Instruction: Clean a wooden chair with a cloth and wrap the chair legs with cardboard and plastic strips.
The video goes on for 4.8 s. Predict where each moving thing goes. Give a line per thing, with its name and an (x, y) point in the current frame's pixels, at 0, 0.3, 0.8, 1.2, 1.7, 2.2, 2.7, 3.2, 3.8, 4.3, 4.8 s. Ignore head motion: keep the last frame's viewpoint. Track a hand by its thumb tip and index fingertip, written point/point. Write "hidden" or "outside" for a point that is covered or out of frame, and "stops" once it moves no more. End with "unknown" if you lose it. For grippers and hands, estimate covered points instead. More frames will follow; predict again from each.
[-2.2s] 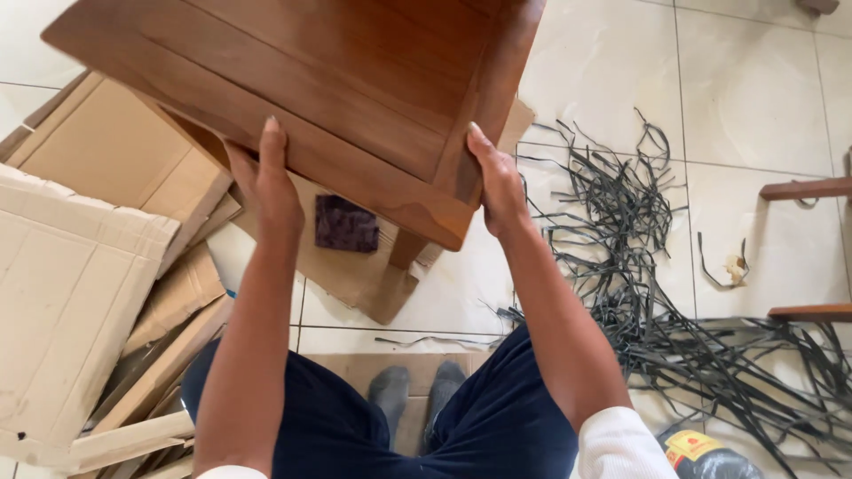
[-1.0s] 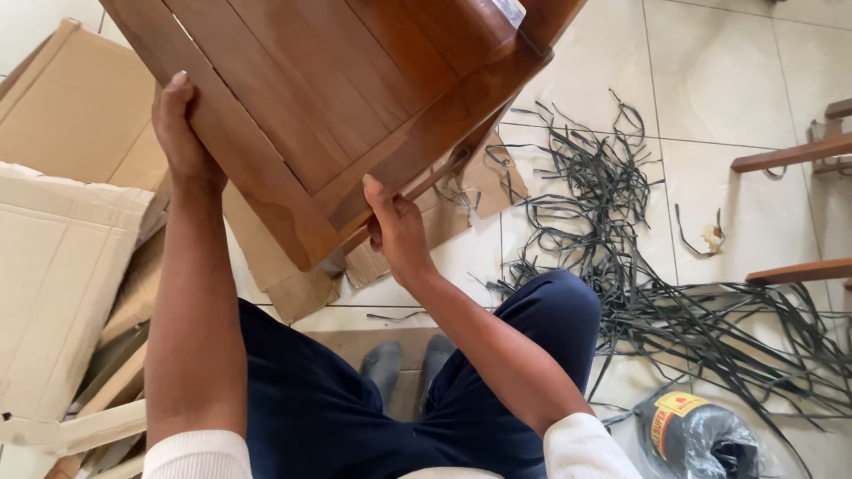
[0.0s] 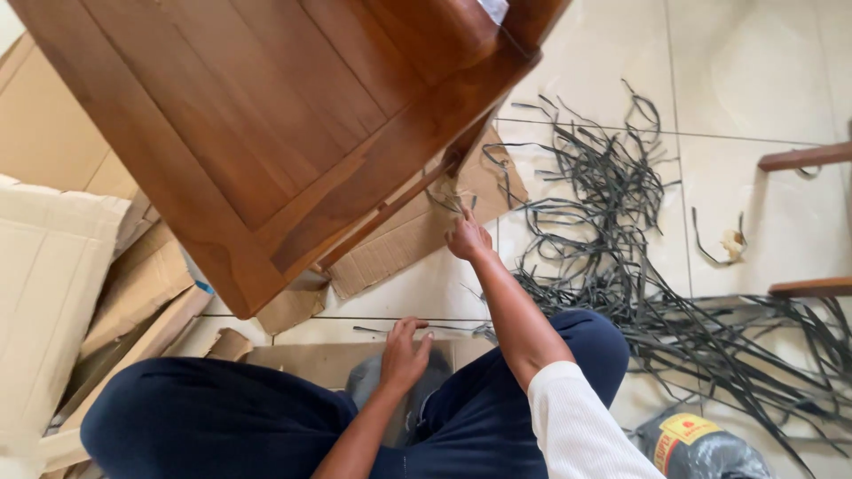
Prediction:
plain folded cardboard strip: (64, 447) (64, 447) (64, 447) (64, 447) outside outside outside (198, 478) (212, 404) (172, 389) (197, 377)
cardboard strip with yellow and black print: hidden hidden hidden hidden hidden (160, 443) (247, 405) (296, 381) (267, 372) (270, 359) (275, 364)
black plastic strip: hidden hidden (345, 309) (345, 328) (330, 338) (309, 357) (317, 339) (325, 373) (300, 354) (304, 343) (318, 357)
left hand: (428, 336)/(423, 324) (395, 340)/(388, 331) (305, 353)/(297, 346) (254, 355)/(242, 342) (287, 407)/(278, 383) (237, 341)/(204, 334) (244, 296)/(234, 273) (230, 304)/(243, 276) (274, 328)/(213, 295) (198, 327)/(132, 330) (186, 343)/(117, 353)
right hand: (445, 235)/(453, 222) (432, 239)/(442, 226) (358, 333)/(360, 325) (354, 357)/(354, 347) (335, 367)/(335, 358) (314, 350)/(313, 339) (331, 330)/(327, 306) (314, 337)/(333, 338) (283, 324)/(303, 329) (291, 308)/(310, 311) (290, 320)/(300, 321)

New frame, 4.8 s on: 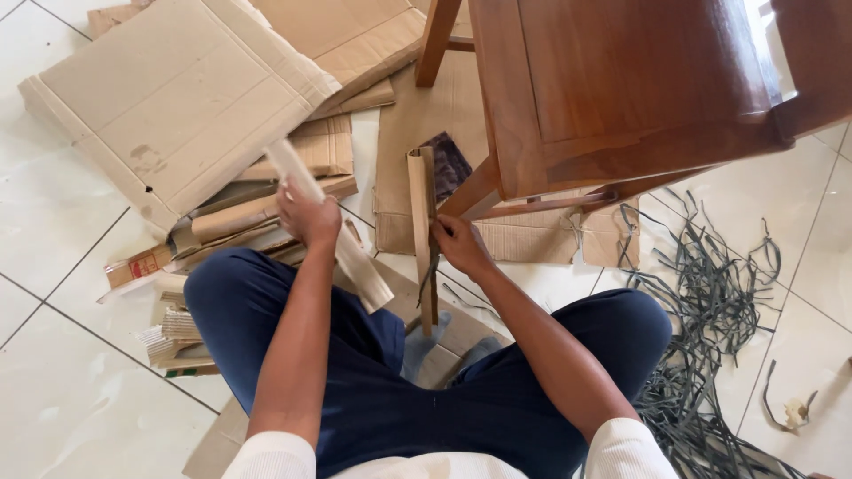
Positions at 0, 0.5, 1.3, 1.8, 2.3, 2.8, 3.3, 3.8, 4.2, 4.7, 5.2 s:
plain folded cardboard strip: (330, 226) (364, 207) (316, 143) (363, 273) (358, 315) (490, 188) (477, 218) (477, 222) (462, 208) stops
cardboard strip with yellow and black print: (423, 239) (445, 283) (411, 235) (436, 229) (436, 229) (436, 229) (436, 229) (436, 229) (436, 229) (436, 229) (399, 236)
black plastic strip: (431, 263) (445, 292) (425, 263) (467, 275) (488, 302) (518, 317) (495, 262) (496, 255) (487, 259) (482, 255) (476, 256)
left hand: (329, 199)/(286, 175) (383, 248)/(350, 236) (334, 198)/(315, 181) (325, 292)/(359, 216) (374, 271)/(404, 285) (476, 202)/(482, 210) (475, 231)/(478, 226) (467, 232)/(465, 223) (455, 210)/(445, 197) (432, 243)/(432, 223) (410, 278)/(420, 263)
right hand: (433, 222)/(432, 228) (435, 256)/(444, 262) (427, 235)/(432, 226) (462, 230)/(471, 196) (478, 278)/(480, 260) (501, 298)/(501, 280) (506, 264)/(515, 266) (486, 235)/(497, 222) (485, 218)/(495, 216) stops

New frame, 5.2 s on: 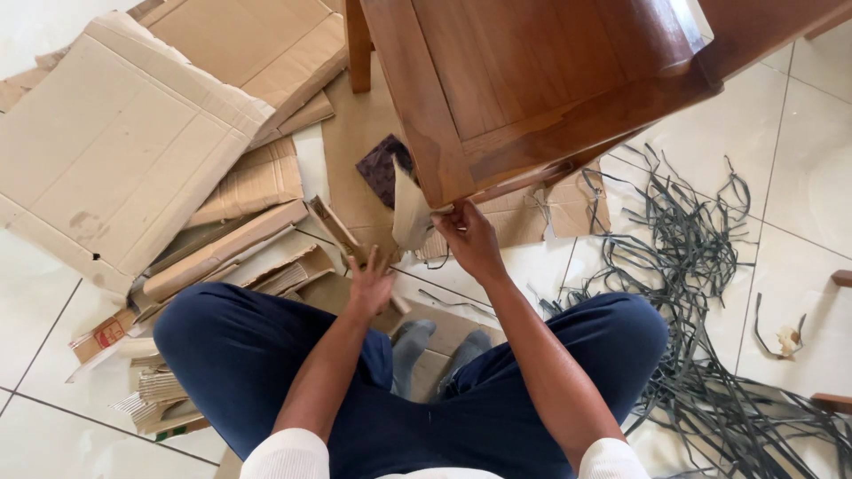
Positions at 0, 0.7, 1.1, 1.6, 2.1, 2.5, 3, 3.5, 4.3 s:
plain folded cardboard strip: (410, 213) (417, 209) (412, 216) (410, 213) (421, 195) stops
cardboard strip with yellow and black print: (357, 254) (338, 255) stops
black plastic strip: (437, 259) (461, 232) (457, 238) (448, 232) (455, 236) (471, 226) (477, 258) (475, 231) (471, 260)
left hand: (386, 288)/(393, 271) (394, 266)/(390, 247) (408, 290)/(401, 253) (405, 266)/(402, 257) (461, 211)/(418, 161) (461, 205)/(429, 170) (457, 207)/(431, 180) (457, 208)/(428, 175) (452, 209)/(427, 182)
right hand: (435, 218)/(445, 211) (439, 220)/(453, 210) (441, 224)/(451, 214) (430, 223)/(445, 208) (441, 229)/(448, 211) (461, 220)/(463, 206) (501, 197)/(507, 185) (471, 182)/(474, 169) (427, 223)/(445, 184)

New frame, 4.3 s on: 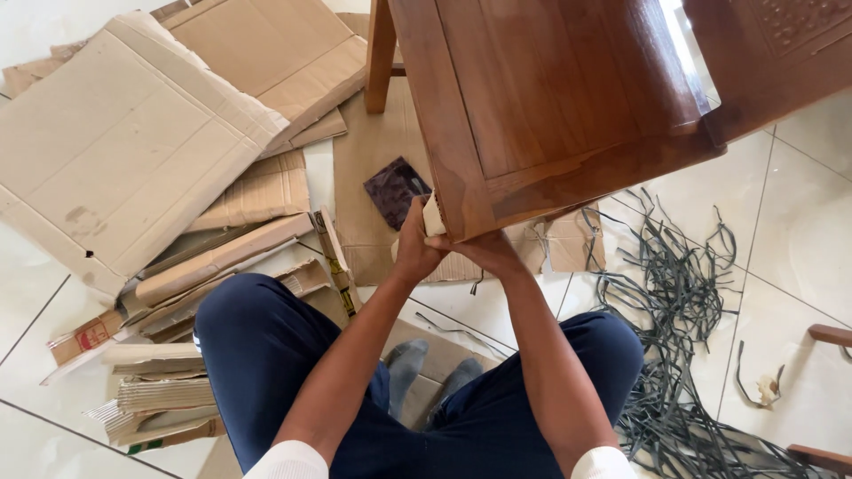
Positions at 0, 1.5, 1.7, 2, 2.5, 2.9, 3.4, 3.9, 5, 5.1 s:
black plastic strip: (477, 282) (420, 221) (421, 222) (424, 230) (436, 235) stops
left hand: (462, 232)/(440, 205) (395, 235)/(401, 236) (404, 239)/(408, 238) (421, 242)/(422, 237) (434, 249)/(431, 243) (437, 262)/(437, 253) (424, 253)/(418, 244) (423, 248)/(424, 244) (426, 240)/(429, 242) (426, 241)/(428, 244)
right hand: (437, 244)/(454, 207) (424, 234)/(461, 214) (429, 232)/(460, 219) (443, 232)/(462, 222) (449, 237)/(445, 242) (447, 239)/(439, 236) (440, 241)/(436, 239) (439, 245)/(442, 246) stops

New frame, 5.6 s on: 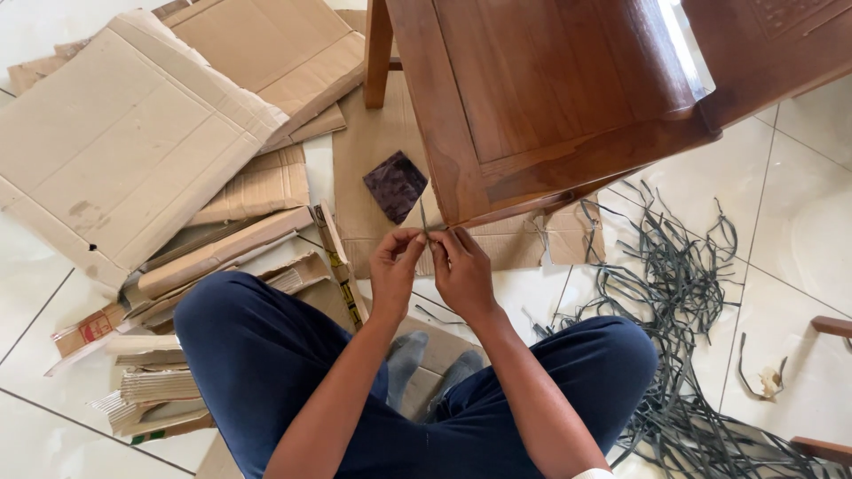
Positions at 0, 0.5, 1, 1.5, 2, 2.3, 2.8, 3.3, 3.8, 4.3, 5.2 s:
left hand: (422, 239)/(422, 236) (423, 242)/(426, 235) (413, 234)/(413, 233) (403, 223)/(407, 224) (415, 242)/(414, 239) (410, 236)/(409, 237) (415, 243)/(413, 240) (422, 242)/(417, 238) (419, 235)/(422, 224) stops
right hand: (435, 243)/(433, 234) (435, 242)/(436, 237) (431, 245)/(437, 240) (435, 241)/(442, 240) (444, 232)/(450, 231) (444, 239)/(447, 239) (431, 239)/(429, 231) (430, 240)/(428, 231) (431, 238)/(432, 230) (433, 240)/(440, 235) (432, 237)/(433, 227)

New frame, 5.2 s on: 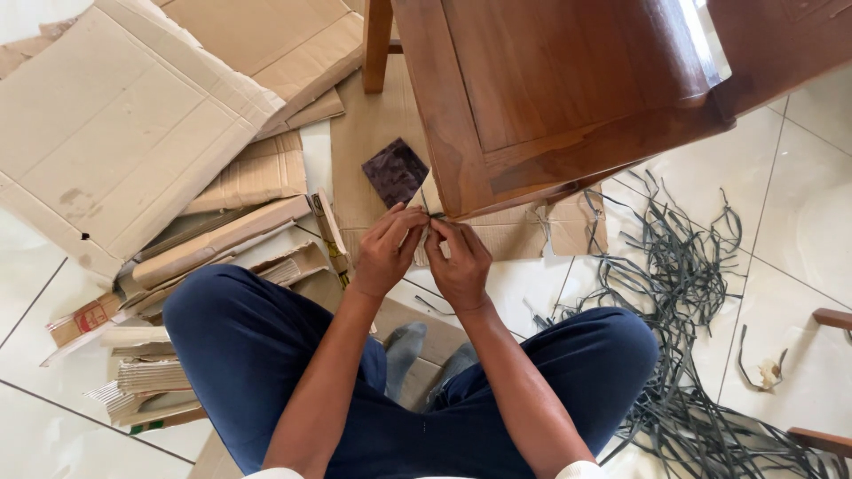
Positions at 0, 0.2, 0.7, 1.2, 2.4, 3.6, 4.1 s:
left hand: (422, 224)/(422, 215) (421, 224)/(421, 217) (419, 226)/(422, 215) (424, 223)/(422, 215) (433, 262)/(429, 260) (518, 345)/(516, 334) (524, 350)/(523, 338)
right hand: (434, 229)/(435, 218) (432, 232)/(435, 220) (431, 230)/(434, 222) (434, 229)/(438, 221) (449, 250)/(451, 246) (569, 336)/(579, 335) (572, 346)/(573, 339)

